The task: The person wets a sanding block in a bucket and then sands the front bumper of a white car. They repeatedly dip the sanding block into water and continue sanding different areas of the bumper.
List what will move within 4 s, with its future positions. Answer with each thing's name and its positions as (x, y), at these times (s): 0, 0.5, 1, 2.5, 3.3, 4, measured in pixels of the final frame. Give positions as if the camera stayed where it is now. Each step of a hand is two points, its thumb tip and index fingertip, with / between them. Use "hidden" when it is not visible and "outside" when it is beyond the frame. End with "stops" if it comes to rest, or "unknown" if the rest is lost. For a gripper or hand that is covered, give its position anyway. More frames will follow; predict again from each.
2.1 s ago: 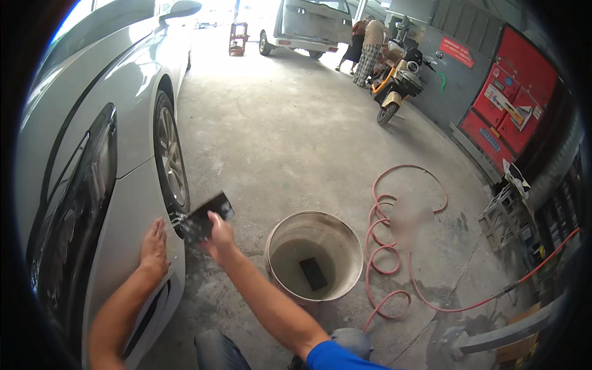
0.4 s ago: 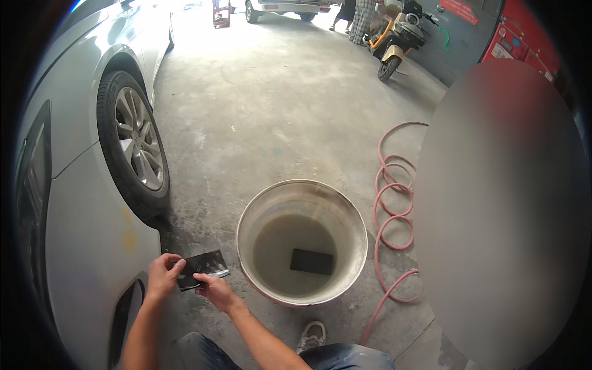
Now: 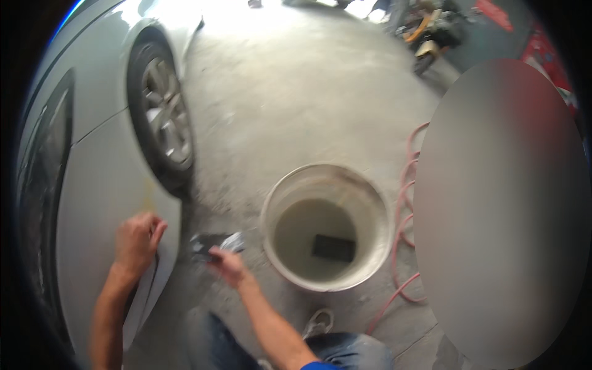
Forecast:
black sandpaper sheet: (215, 247) (170, 212) (166, 209) (138, 203) (170, 216) (135, 217)
left hand: (164, 227)/(159, 227) (72, 272)/(71, 243) (71, 275)/(68, 244) (65, 273)/(63, 244) (66, 273)/(64, 243) unknown
right hand: (213, 248)/(207, 247) (166, 220)/(170, 202) (147, 213)/(162, 195) (132, 226)/(147, 199) (154, 216)/(169, 199) (126, 246)/(138, 210)

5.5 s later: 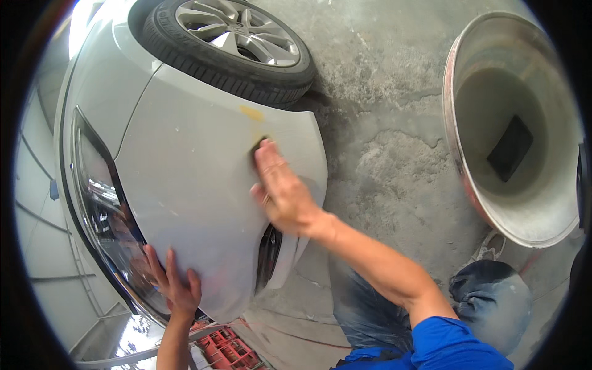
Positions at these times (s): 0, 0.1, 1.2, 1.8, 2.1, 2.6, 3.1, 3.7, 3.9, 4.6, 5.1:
black sandpaper sheet: (262, 159) (275, 169) (266, 120) (270, 119) (277, 121) (255, 124) (251, 104) (271, 125) (268, 134) (287, 134) (234, 120)
right hand: (264, 181)/(274, 142) (266, 188)/(273, 148) (259, 130)/(263, 102) (262, 128)/(263, 108) (270, 135)/(270, 105) (249, 133)/(250, 101) (249, 123)/(255, 94) (265, 141)/(266, 109) (261, 148)/(255, 115) (279, 153)/(276, 121) (242, 145)/(234, 107)

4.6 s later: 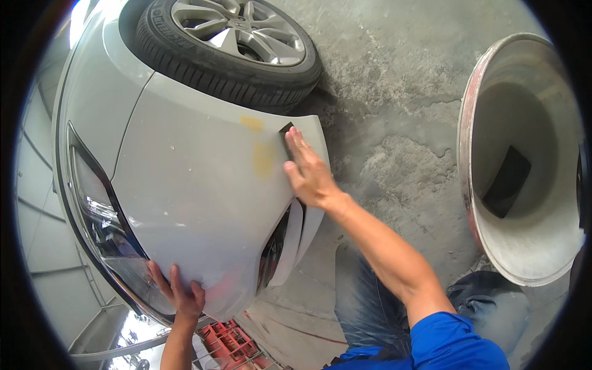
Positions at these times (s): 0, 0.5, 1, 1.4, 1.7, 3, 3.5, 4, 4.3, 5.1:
black sandpaper sheet: (289, 143) (232, 130) (282, 130) (271, 130) (291, 135) (306, 145) (296, 136) (334, 160) (342, 73) (484, 143)
left hand: (189, 282)/(171, 266) (190, 285)/(172, 268) (191, 282)/(171, 265) (189, 281)/(169, 264) (187, 279)/(169, 261) (186, 280)/(168, 262) (187, 277)/(170, 259) (193, 276)/(176, 258) (199, 266)/(184, 248) (289, 159)/(259, 121)
right hand: (280, 164)/(277, 129) (241, 157)/(232, 116) (274, 151)/(278, 117) (244, 147)/(279, 116) (265, 158)/(290, 125) (296, 154)/(310, 133) (267, 157)/(292, 123) (319, 168)/(330, 151) (330, 95)/(339, 104) (508, 131)/(503, 132)

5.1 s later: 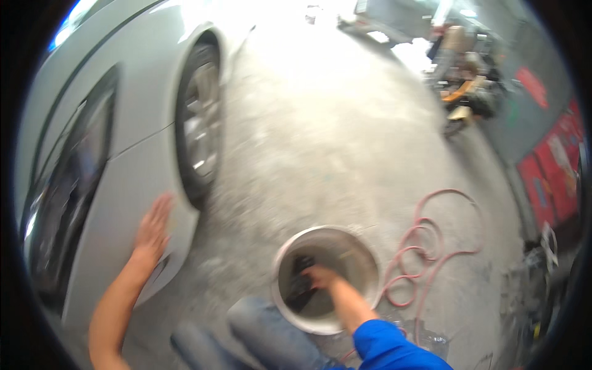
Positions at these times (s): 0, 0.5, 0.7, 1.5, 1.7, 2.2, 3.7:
black sandpaper sheet: (302, 274) (312, 266) (329, 257) (296, 224) (313, 258) (313, 268) (226, 239)
left hand: (185, 226)/(188, 193) (172, 227)/(177, 203) (180, 227)/(185, 207) (185, 227)/(191, 206) (191, 257)/(193, 240) (196, 250)/(195, 233) (211, 237)/(205, 245)
right hand: (322, 270)/(318, 271) (311, 264)/(305, 265) (323, 250)/(313, 251) (297, 216)/(287, 219) (314, 252)/(302, 256) (310, 269)/(305, 269) (269, 244)/(286, 242)

